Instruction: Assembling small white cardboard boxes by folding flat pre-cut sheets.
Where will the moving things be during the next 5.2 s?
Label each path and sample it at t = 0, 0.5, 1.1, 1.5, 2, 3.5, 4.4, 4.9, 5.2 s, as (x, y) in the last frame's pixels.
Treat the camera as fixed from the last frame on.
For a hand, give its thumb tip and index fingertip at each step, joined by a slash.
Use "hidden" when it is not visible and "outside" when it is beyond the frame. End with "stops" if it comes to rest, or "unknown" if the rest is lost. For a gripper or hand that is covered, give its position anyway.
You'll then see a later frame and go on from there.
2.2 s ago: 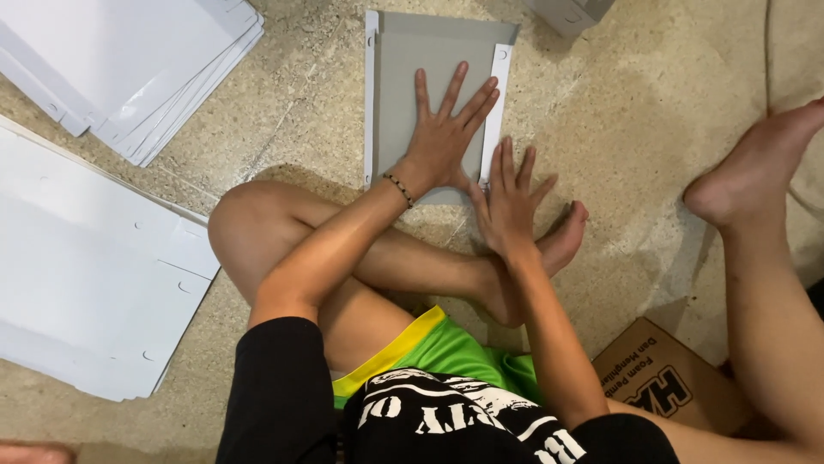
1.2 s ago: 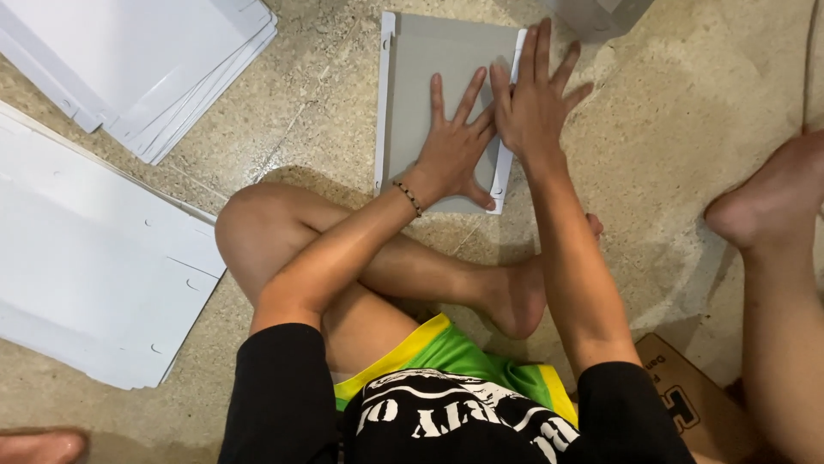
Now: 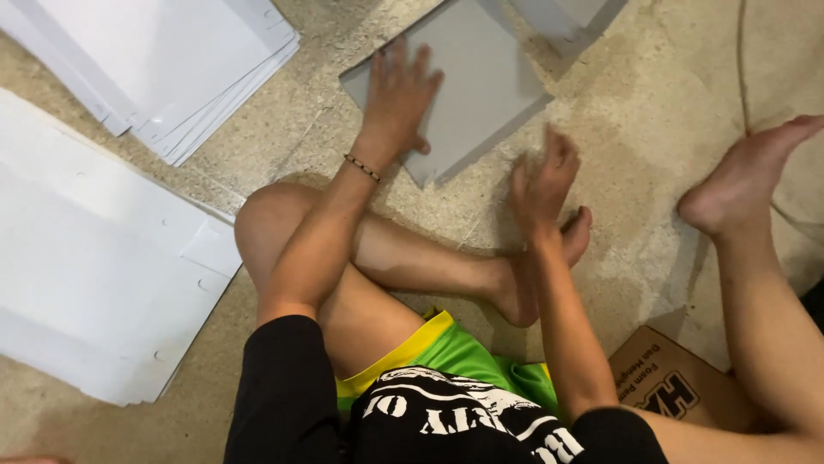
grey and white cardboard box blank: (448, 85) (479, 88) (496, 82) (493, 88) (489, 88) (461, 113) (457, 108) (456, 103) (450, 102)
left hand: (421, 149)/(438, 73) (393, 139)/(418, 99) (407, 126)/(410, 122) (412, 122)/(415, 106) (435, 130)/(431, 132) (450, 148)/(466, 122) (466, 141)/(469, 118) (546, 69)/(517, 90) (528, 69)/(524, 58)
right hand: (520, 163)/(538, 132) (480, 189)/(490, 175) (506, 176)/(512, 173) (500, 161)/(518, 159) (466, 170)/(449, 134) (492, 197)/(516, 182) (484, 199)/(494, 170) (472, 203)/(486, 171) (470, 201)/(481, 169)

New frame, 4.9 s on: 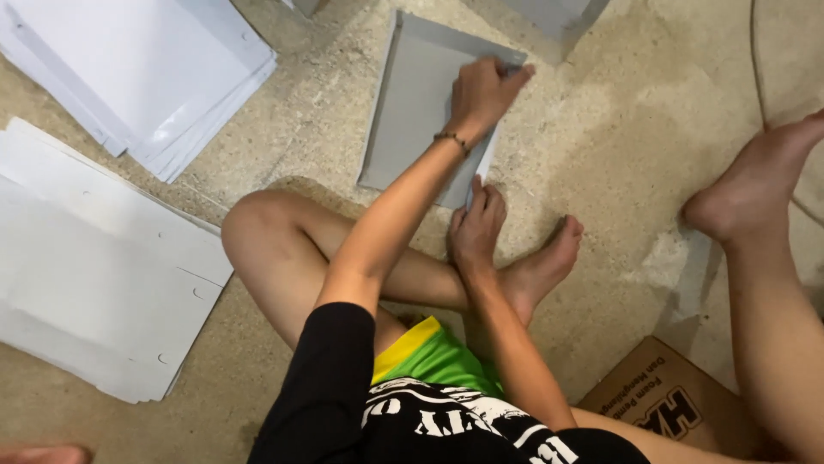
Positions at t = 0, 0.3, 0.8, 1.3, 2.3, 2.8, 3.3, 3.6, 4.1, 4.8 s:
grey and white cardboard box blank: (440, 113) (437, 111) (436, 116) (423, 124) (421, 117) (456, 114) (481, 99) (482, 104) (454, 103) (458, 110)
left hand: (530, 73)/(503, 96) (516, 73)/(512, 62) (508, 105)/(523, 75) (479, 133)/(488, 92) (440, 102)/(452, 79) (377, 163)/(367, 149) (396, 140)/(392, 122) (390, 132)/(386, 104) (451, 220)/(454, 188) (448, 196)/(449, 195)
right hand: (464, 213)/(477, 181) (463, 211)/(473, 178) (456, 215)/(474, 178) (453, 195)/(479, 166) (471, 202)/(491, 173) (487, 204)/(492, 200) (528, 194)/(533, 188) (520, 203)/(543, 169) (486, 203)/(483, 190) (486, 202)/(488, 199)

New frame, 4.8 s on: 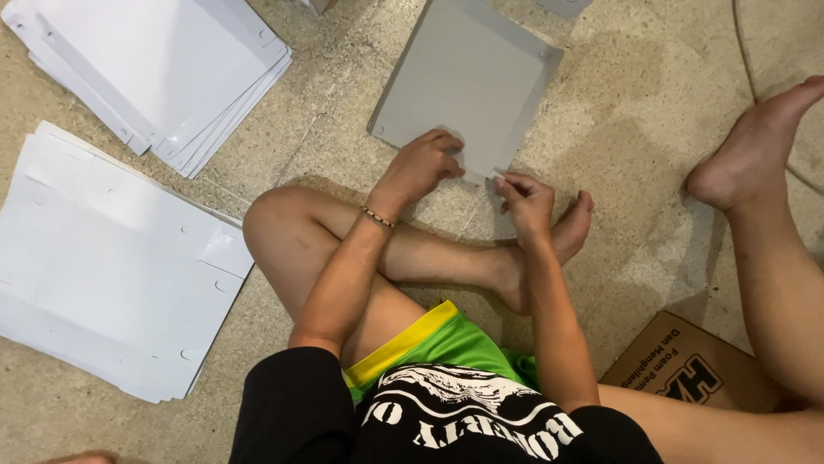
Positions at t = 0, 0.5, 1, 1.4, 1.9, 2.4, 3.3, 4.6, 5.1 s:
grey and white cardboard box blank: (466, 90) (459, 92) (465, 95) (465, 95) (468, 103) (482, 85) (485, 96) (490, 88) (498, 81)
left hand: (460, 175)/(461, 174) (458, 186)/(461, 172) (451, 188)/(452, 176) (451, 187)/(448, 179) (450, 190)/(446, 182) (429, 161)/(425, 135) (430, 159)/(427, 153) (505, 182)/(503, 165) (512, 172)/(517, 161)
right hand: (497, 180)/(499, 178) (513, 154)/(521, 150) (556, 140)/(562, 136) (550, 142)/(556, 134) (551, 144)/(558, 144) (534, 162)/(538, 153) (515, 174)/(515, 168) (522, 175)/(518, 178) (524, 168)/(518, 169)

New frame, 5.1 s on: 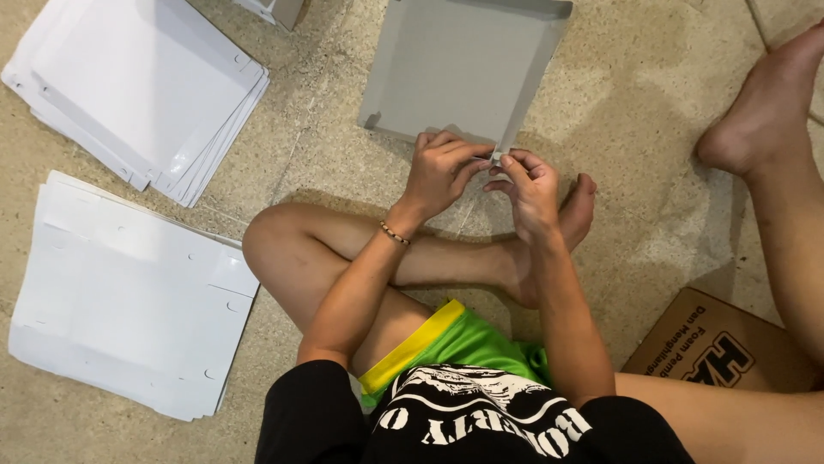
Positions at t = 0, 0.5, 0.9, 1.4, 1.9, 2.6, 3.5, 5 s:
grey and white cardboard box blank: (463, 70) (463, 71) (459, 74) (460, 71) (460, 71) (458, 71) (442, 78) (404, 141)
left hand: (489, 164)/(492, 152) (485, 166)/(492, 146) (484, 166)/(494, 152) (484, 168)/(492, 149) (489, 168)/(492, 146) (483, 172)/(491, 150) (476, 175)/(476, 168) (521, 155)/(515, 146)
right hand: (504, 157)/(499, 157) (503, 157)/(497, 157) (501, 159)/(495, 159) (500, 158)/(497, 158) (502, 158)/(499, 157) (495, 157)/(495, 159) (495, 178)/(484, 171) (505, 158)/(508, 146)

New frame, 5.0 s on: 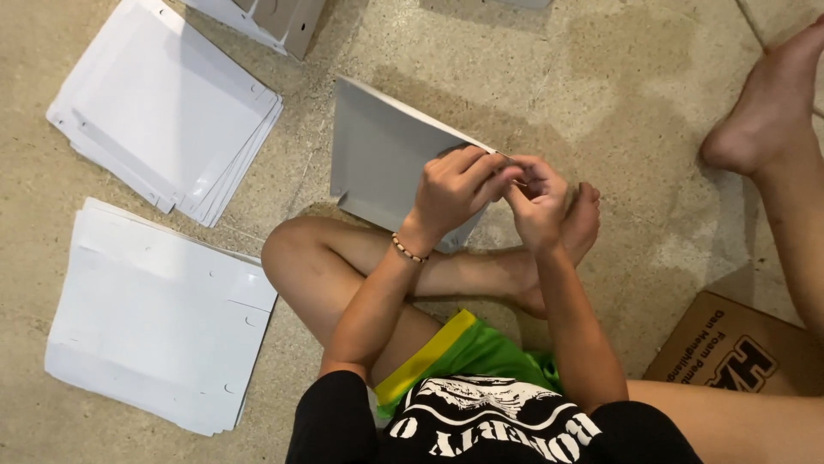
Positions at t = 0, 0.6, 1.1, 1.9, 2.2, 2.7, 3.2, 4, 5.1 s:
grey and white cardboard box blank: (406, 161) (401, 166) (402, 170) (401, 167) (399, 166) (400, 165) (402, 160) (454, 115) (457, 109)
left hand: (514, 169)/(508, 160) (479, 153)/(481, 141) (481, 153)/(476, 146) (487, 174)/(478, 167) (487, 175)/(478, 169) (485, 175)/(481, 169) (494, 176)/(491, 158) (467, 199)/(469, 202) (477, 182)/(488, 179)
right hand: (503, 173)/(505, 162) (494, 176)/(497, 166) (493, 179)/(497, 170) (494, 170)/(495, 167) (493, 169)/(493, 167) (493, 169)/(494, 167) (501, 173)/(495, 156) (514, 179)/(521, 177) (515, 175)/(519, 177)

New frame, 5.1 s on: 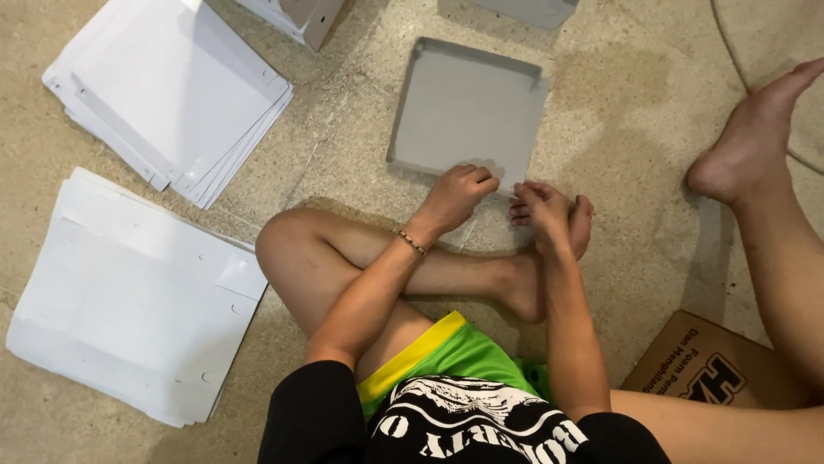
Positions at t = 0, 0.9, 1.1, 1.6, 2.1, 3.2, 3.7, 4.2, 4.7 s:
grey and white cardboard box blank: (467, 116) (470, 105) (469, 104) (468, 93) (466, 90) (483, 151) (460, 185) (431, 191) (427, 192)
left hand: (483, 188)/(494, 185) (507, 185)/(508, 173) (505, 180)/(492, 176) (502, 179)/(503, 154) (498, 180)/(502, 156) (508, 239)/(510, 228) (527, 187)/(516, 143) (491, 163)/(491, 152) (489, 164)/(482, 155)
right hand: (518, 184)/(521, 187) (523, 175)/(516, 182) (516, 175)/(511, 182) (514, 173)/(513, 173) (508, 170)/(507, 172) (547, 171)/(559, 167) (533, 162)/(538, 147) (503, 188)/(501, 162) (503, 184)/(499, 170)

